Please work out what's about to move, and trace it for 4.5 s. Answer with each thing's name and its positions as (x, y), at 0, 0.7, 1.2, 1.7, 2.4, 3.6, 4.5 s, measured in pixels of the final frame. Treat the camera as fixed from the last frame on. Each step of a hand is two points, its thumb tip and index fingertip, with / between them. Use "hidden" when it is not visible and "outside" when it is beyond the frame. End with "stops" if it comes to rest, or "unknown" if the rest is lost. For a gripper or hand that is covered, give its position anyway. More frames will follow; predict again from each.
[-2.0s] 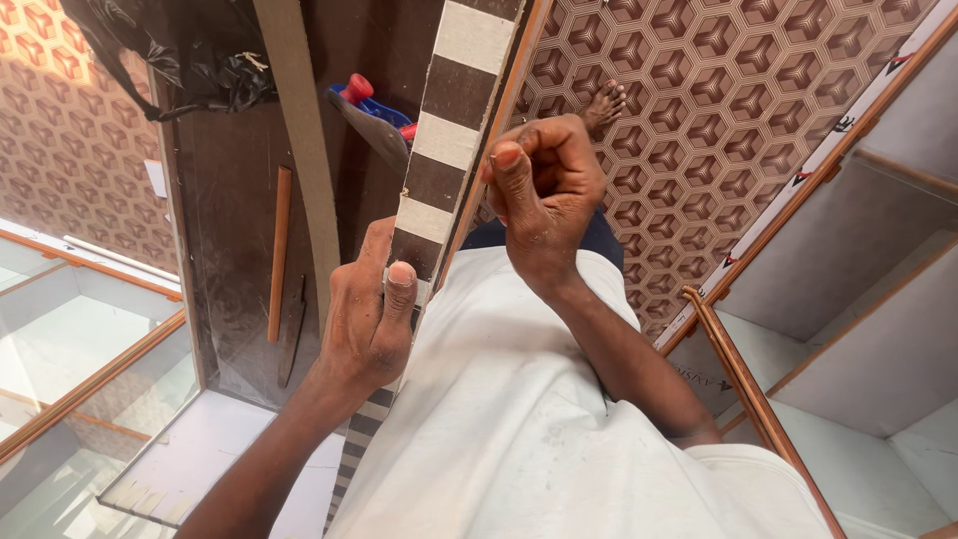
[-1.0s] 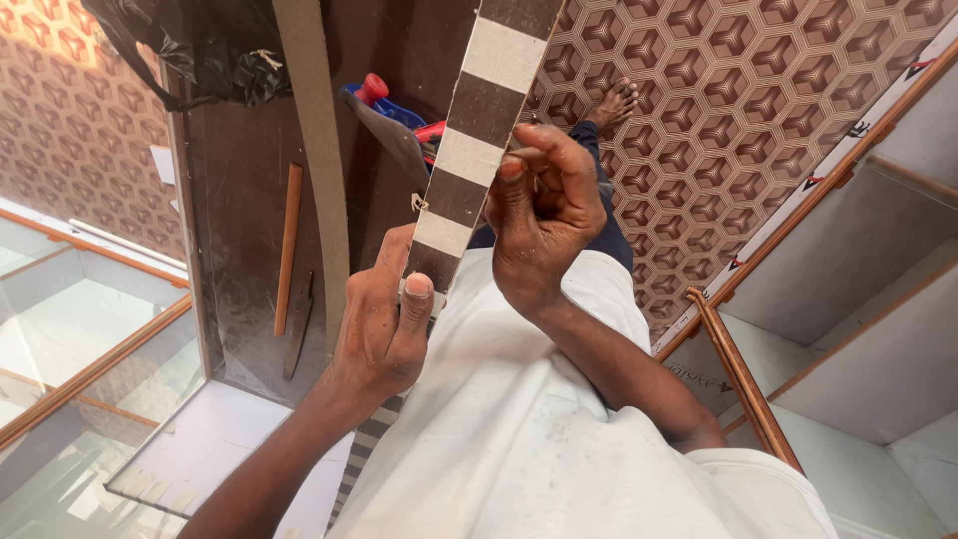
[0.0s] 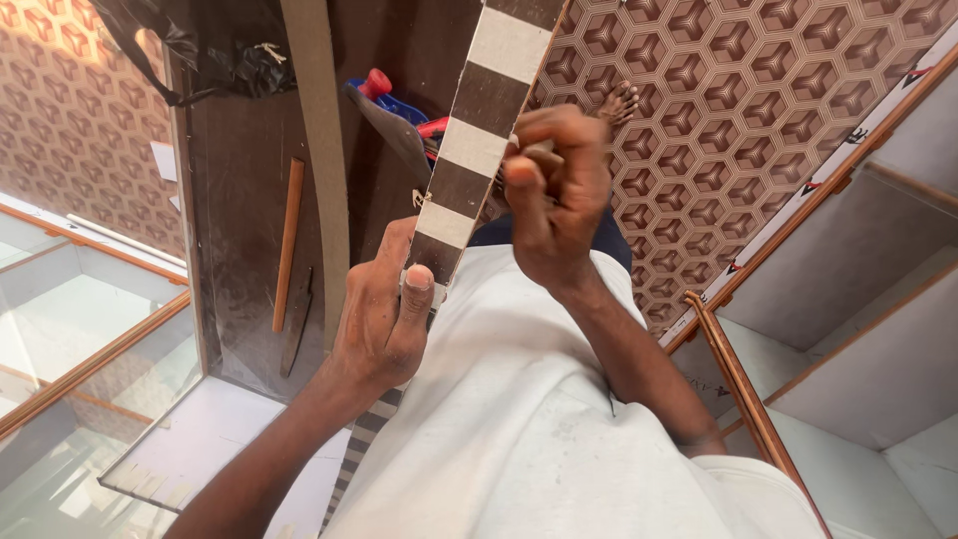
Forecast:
crumpled wad of masking tape scraps: (542, 153) (532, 195) (527, 219) (519, 234) (508, 256) (509, 244) (464, 222)
left hand: (420, 273)/(436, 232) (420, 274)/(436, 232) (413, 283)/(433, 239) (408, 293)/(436, 237) (399, 302)/(435, 243) stops
right hand: (524, 160)/(530, 155) (510, 156)/(522, 138) (537, 238)/(547, 264) (484, 230)/(488, 212) (482, 241)/(487, 223) (484, 227)/(483, 208) (486, 247)/(491, 243)

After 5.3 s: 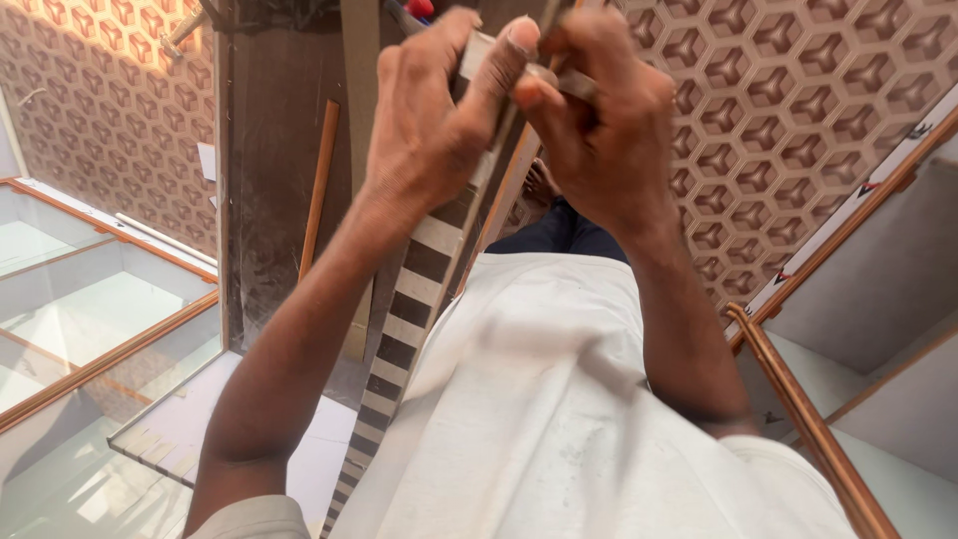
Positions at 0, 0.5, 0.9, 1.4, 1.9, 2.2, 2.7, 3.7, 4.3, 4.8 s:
crumpled wad of masking tape scraps: (560, 82) (505, 233) (519, 146) (545, 162) (571, 147) (546, 141) (503, 147) (617, 144) outside hidden
left hand: (518, 37)/(489, 85) (509, 30)/(500, 60) (453, 61)/(466, 31) (466, 77)/(461, 93) (463, 75)/(468, 76) (471, 70)/(473, 70) (468, 72)/(470, 72) (447, 25)/(448, 91) outside outside/(477, 12)
right hand: (537, 87)/(564, 62) (536, 196)/(535, 203) (525, 189)/(548, 158) (501, 168)/(555, 158) (510, 167)/(583, 152) (509, 158)/(578, 129) (503, 165)/(507, 171) (633, 186)/(631, 153) outside outside

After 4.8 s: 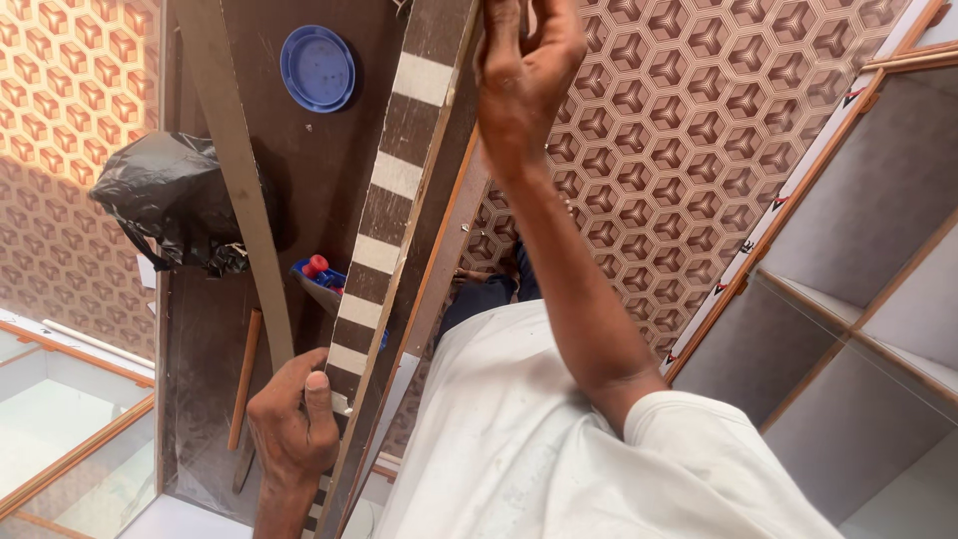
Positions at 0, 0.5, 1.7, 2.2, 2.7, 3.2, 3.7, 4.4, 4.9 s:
crumpled wad of masking tape scraps: hidden hidden (526, 144) (498, 130) (539, 104) outside hidden hidden hidden
right hand: outside outside (539, 91)/(528, 104) (461, 97)/(459, 96) (546, 75)/(558, 62) outside outside outside outside

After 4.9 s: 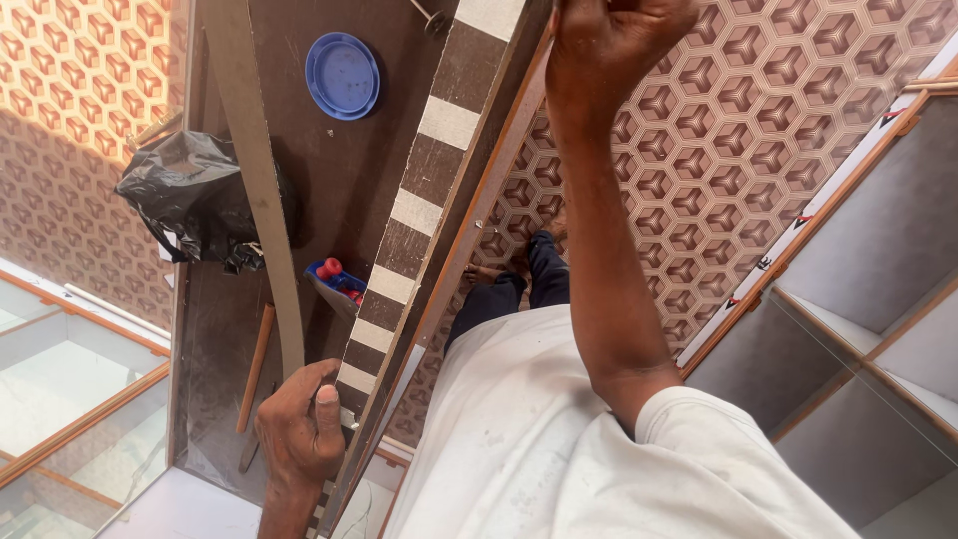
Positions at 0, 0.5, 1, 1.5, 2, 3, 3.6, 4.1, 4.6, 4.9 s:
crumpled wad of masking tape scraps: hidden hidden hidden (619, 86) hidden hidden outside outside outside outside
left hand: (328, 381)/(339, 366) (326, 378)/(335, 364) (327, 382)/(336, 366) (324, 374)/(327, 358) outside outside outside outside outside outside
right hand: outside outside outside (630, 36)/(618, 46) outside outside outside outside outside outside

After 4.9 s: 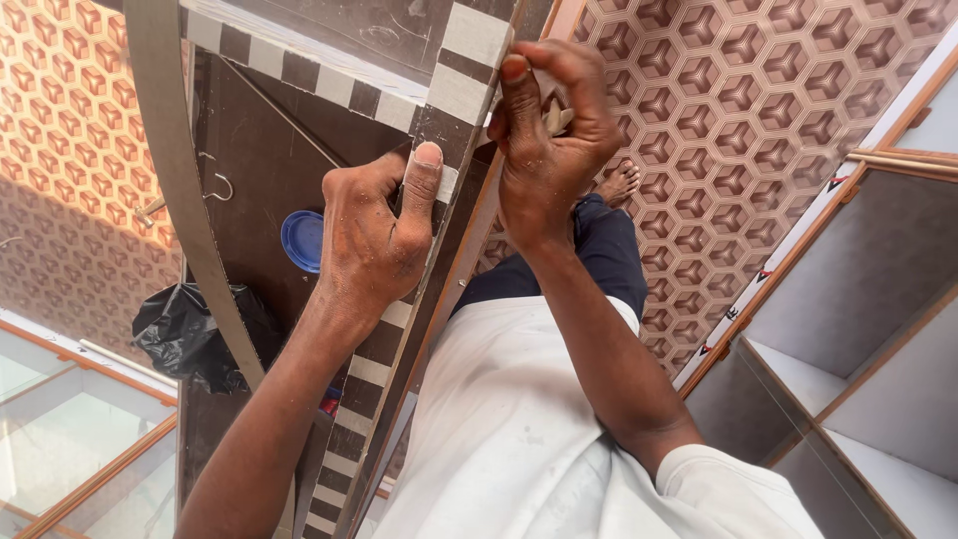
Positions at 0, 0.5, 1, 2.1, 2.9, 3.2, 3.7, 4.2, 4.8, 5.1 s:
crumpled wad of masking tape scraps: (557, 118) (563, 93) (555, 173) (518, 168) (516, 169) (515, 169) (588, 143) (572, 26) (574, 30) (581, 29)
left hand: (435, 150)/(418, 212) (476, 15)/(442, 11) outside/(442, 63) (463, 0)/(441, 38) outside/(448, 53) outside/(447, 43) outside/(451, 51) outside outside/(472, 5) outside/(471, 2)
right hand: (512, 73)/(513, 59) (530, 79)/(540, 54) (550, 132)/(532, 140) (493, 120)/(497, 105) (503, 103)/(492, 117) (492, 137)/(498, 124) (564, 100)/(566, 107) outside outside outside

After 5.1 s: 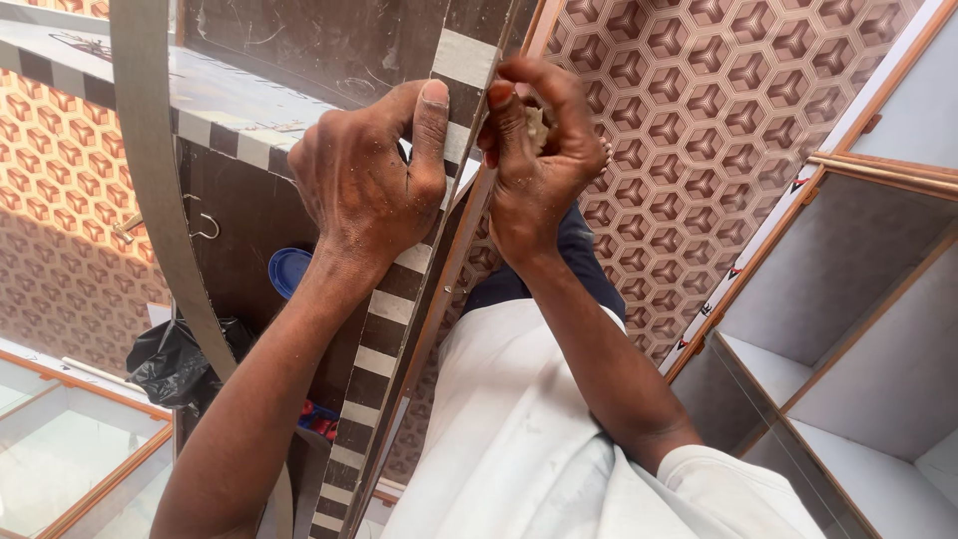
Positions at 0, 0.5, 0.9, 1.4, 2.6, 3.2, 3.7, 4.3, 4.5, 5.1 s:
crumpled wad of masking tape scraps: (534, 129) (547, 123) (538, 173) (584, 0) outside (600, 62) outside outside outside outside
left hand: (436, 89)/(438, 97) (435, 91)/(438, 101) (463, 68)/(446, 123) (482, 5)/(453, 97) outside outside outside outside outside outside
right hand: (504, 98)/(503, 75) (510, 93)/(512, 79) (541, 151)/(527, 162) outside outside outside/(579, 29) outside outside outside outside

